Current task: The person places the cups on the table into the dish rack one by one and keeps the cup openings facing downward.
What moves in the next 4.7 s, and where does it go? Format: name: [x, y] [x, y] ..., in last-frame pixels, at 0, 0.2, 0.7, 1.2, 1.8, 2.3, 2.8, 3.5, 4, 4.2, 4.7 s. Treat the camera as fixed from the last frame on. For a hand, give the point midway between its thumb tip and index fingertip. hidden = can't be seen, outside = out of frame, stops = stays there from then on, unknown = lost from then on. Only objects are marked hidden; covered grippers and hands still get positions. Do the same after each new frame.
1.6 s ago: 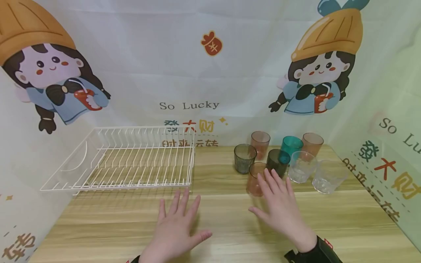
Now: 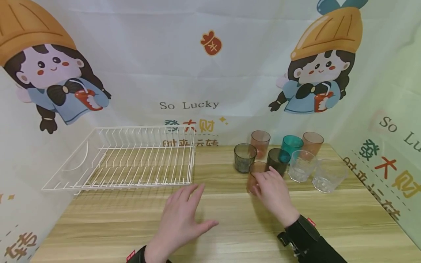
translucent pink tumbler: [257, 178] [257, 178] [255, 173] [250, 168] [245, 163] [237, 165] [232, 169] [230, 169] [229, 168] [227, 167] [220, 166]
left hand: [206, 198] [207, 195] [205, 186] [205, 180] [208, 170] [210, 167] [217, 168] [219, 167] [218, 166] [216, 166] [208, 165]
right hand: [246, 178] [248, 180] [249, 176] [245, 173] [244, 169] [238, 170] [236, 172] [235, 171] [237, 169] [238, 169] [243, 170]

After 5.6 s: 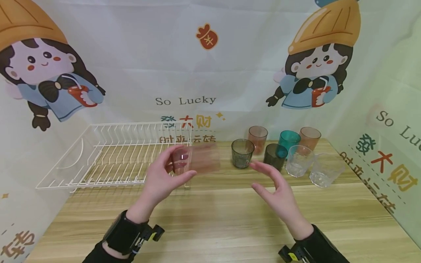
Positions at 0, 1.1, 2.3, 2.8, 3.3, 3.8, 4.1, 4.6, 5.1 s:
translucent pink tumbler: [196, 159] [160, 147] [120, 125] [107, 127] [103, 131] [103, 133] [105, 135] stops
left hand: [187, 158] [154, 144] [117, 127] [107, 123] [101, 126] [101, 127] [109, 131] [109, 137] [107, 129]
right hand: [245, 171] [251, 178] [257, 183] [260, 184] [262, 184] [267, 187] [269, 188] stops

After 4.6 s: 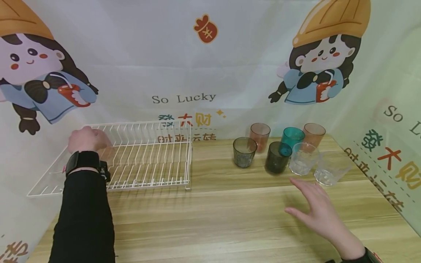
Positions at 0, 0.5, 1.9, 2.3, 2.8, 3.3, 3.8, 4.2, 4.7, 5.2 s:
left hand: [104, 138] [101, 130] [106, 124] [113, 122] [120, 124] [127, 130] [135, 134] [143, 139] [153, 143] [163, 147]
right hand: [277, 190] [276, 191] [278, 174] [278, 170] [276, 162] [272, 158] [269, 156] [265, 155] stops

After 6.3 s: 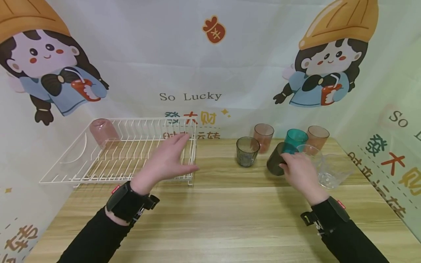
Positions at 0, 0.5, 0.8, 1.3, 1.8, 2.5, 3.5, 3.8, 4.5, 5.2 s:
tall dark gray tumbler: [280, 159] [281, 155] [278, 149] [270, 144] [265, 140] [255, 135] [242, 140] [241, 142] stops
left hand: [191, 148] [197, 150] [201, 149] [206, 147] [208, 145] [216, 141] [224, 141] stops
right hand: [271, 159] [273, 156] [270, 153] [265, 148] [261, 146] [256, 141] [246, 144] [245, 146] [244, 148] [247, 150]

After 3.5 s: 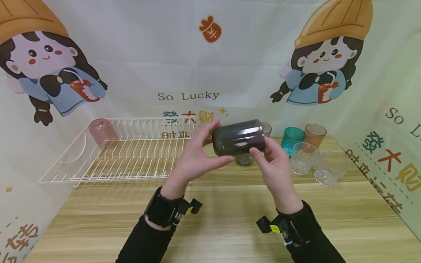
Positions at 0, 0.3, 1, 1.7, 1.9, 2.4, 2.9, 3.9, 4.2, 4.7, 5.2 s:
tall dark gray tumbler: [238, 138] [237, 140] [235, 142] [235, 142] [232, 142] [225, 143] [215, 144] [192, 147] [186, 146] [173, 139] [158, 129]
left hand: [220, 139] [223, 140] [222, 140] [222, 140] [220, 141] [213, 141] [205, 142] [184, 144] [179, 143] [166, 137] [152, 127]
right hand: [242, 142] [241, 144] [240, 146] [243, 148] [244, 148] [247, 149] [251, 152] [259, 160] [261, 162] [264, 166] [266, 169]

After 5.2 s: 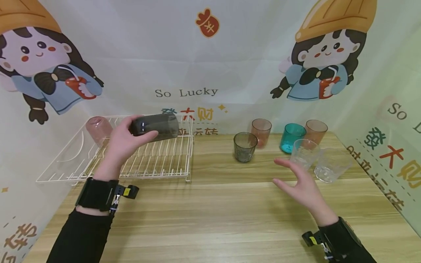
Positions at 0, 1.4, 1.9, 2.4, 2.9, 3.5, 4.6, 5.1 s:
tall dark gray tumbler: [156, 127] [132, 118] [130, 122] [125, 128] [125, 134] [127, 135] [129, 131] [129, 131]
left hand: [150, 125] [128, 114] [127, 117] [122, 124] [123, 130] [127, 134] [122, 129] [123, 125]
right hand: [265, 167] [272, 173] [274, 173] [277, 173] [279, 173] [279, 174] [288, 159] [291, 156]

